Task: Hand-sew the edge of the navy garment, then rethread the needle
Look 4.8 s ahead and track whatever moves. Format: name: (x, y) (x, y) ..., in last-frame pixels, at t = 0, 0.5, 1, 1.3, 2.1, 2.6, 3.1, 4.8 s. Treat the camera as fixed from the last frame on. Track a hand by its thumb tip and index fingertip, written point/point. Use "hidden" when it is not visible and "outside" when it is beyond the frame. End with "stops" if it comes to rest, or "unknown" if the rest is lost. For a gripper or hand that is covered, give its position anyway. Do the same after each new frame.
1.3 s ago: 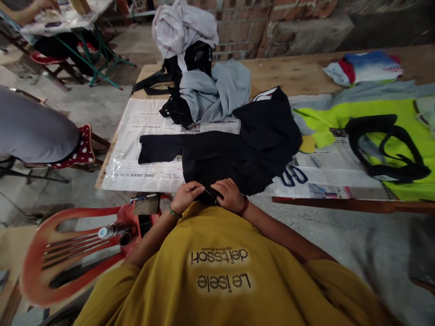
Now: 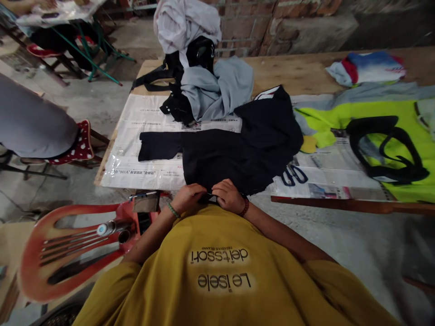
blue-handled scissors: (292, 170) (292, 170) (292, 170) (290, 173) (281, 188) (240, 185) (230, 188) (311, 179)
left hand: (204, 193)/(208, 195) (205, 190)/(207, 194) (204, 187)/(206, 189) (207, 185)/(208, 187) (202, 180)/(203, 181) (203, 181)/(204, 181) (206, 182)/(207, 183) (172, 151)/(171, 152)
right hand: (217, 194)/(211, 195) (209, 194)/(209, 195) (282, 170)/(279, 164) (289, 179)/(293, 171) (273, 200)/(269, 184) (246, 196)/(241, 182) (233, 195)/(228, 186) (229, 172)/(224, 169)

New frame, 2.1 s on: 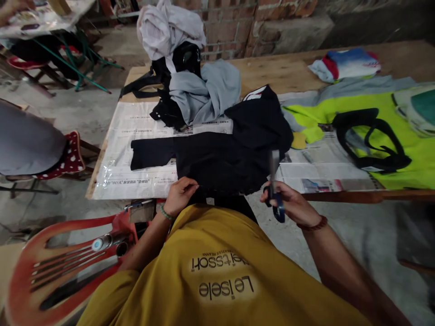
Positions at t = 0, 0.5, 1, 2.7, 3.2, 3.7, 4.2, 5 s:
blue-handled scissors: (275, 188) (234, 188) (225, 192) (300, 176) stops
sewing needle: hidden hidden hidden hidden (222, 176) (226, 178) (230, 183) (232, 186)
left hand: (197, 185)/(198, 186) (198, 186)/(199, 186) (201, 187)/(202, 187) (165, 157)/(164, 158) (219, 175)/(217, 175) (221, 179)/(221, 180) (235, 186)/(235, 186) (233, 190)/(231, 191)
right hand: (268, 199)/(263, 184) (242, 198)/(236, 184) (229, 198)/(223, 188) (223, 174)/(218, 172) (222, 178)/(221, 179) (236, 171)/(231, 174) (234, 180)/(230, 184) (237, 181)/(235, 182)

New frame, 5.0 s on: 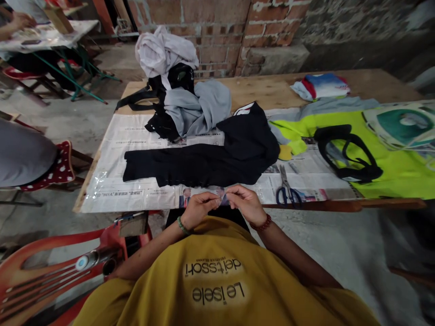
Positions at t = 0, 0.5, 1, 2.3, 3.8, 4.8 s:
small gray thread spool: hidden hidden hidden (295, 154) (209, 203) (215, 200)
left hand: (223, 202)/(221, 203) (221, 202)/(220, 202) (224, 206)/(223, 207) (194, 188)/(198, 186) (204, 202)/(205, 201) (207, 207)/(206, 210)
right hand: (226, 193)/(226, 194) (240, 204)/(236, 200) (223, 201)/(224, 203) (291, 154)/(288, 155) (212, 205)/(207, 195) (209, 212)/(209, 199)

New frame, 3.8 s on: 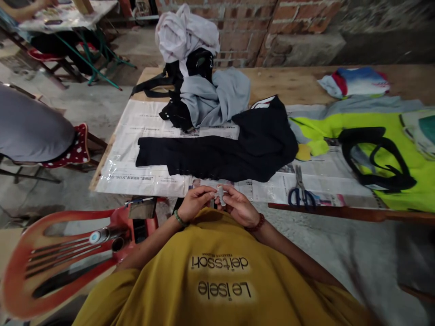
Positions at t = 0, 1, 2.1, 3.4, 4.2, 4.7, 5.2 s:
small gray thread spool: (221, 195) (227, 193) (240, 188) (263, 193) (279, 193) (287, 193) (284, 192)
left hand: (216, 194)/(216, 193) (219, 198)/(217, 202) (185, 185)/(187, 187) (151, 180)/(153, 180) (128, 172)/(129, 173) unknown
right hand: (224, 197)/(219, 187) (221, 204)/(221, 191) (230, 194)/(234, 192) (256, 195)/(260, 195) (270, 193)/(276, 193) (278, 193)/(285, 195) (274, 193)/(279, 192)

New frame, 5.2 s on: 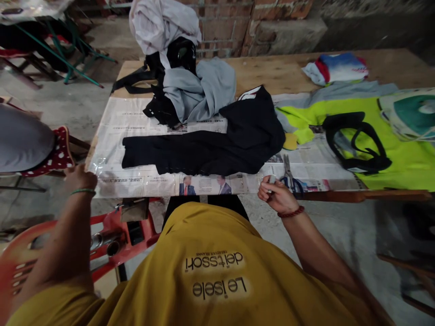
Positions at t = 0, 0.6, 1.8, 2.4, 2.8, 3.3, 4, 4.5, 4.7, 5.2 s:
small gray thread spool: (272, 182) (235, 181) (246, 187) (267, 189) (277, 188) (300, 191) (309, 180) (312, 184) (281, 183) (237, 190)
left hand: (91, 173)/(89, 164) (233, 200)/(234, 192) (182, 180)/(181, 184) (148, 171)/(148, 172) (143, 170)/(143, 172) (128, 167)/(128, 169) (115, 166)/(116, 166) (120, 165)/(116, 159) (133, 163)/(124, 143) (233, 198)/(237, 191)
right hand: (262, 184)/(267, 182) (224, 185)/(230, 184) (241, 182)/(243, 181) (261, 180)/(263, 180) (274, 180)/(274, 177) (290, 181)/(288, 174) (306, 180)/(304, 170) (311, 174)/(311, 169) (292, 161)/(281, 166) (241, 171)/(231, 173)

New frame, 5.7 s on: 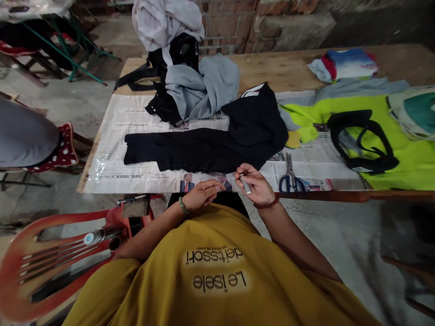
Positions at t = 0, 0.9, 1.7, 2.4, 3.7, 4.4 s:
small gray thread spool: (246, 186) (246, 181) (244, 182) (242, 176) hidden (311, 168)
left hand: (221, 187)/(225, 190) (200, 175)/(201, 176) (195, 169)/(194, 175) (219, 182)/(219, 185) (219, 188)/(222, 190) (210, 192)/(215, 192)
right hand: (242, 178)/(243, 167) (247, 182)/(246, 177) (238, 184)/(236, 180) (243, 174)/(241, 173) (313, 160)/(306, 161) (222, 183)/(218, 181)

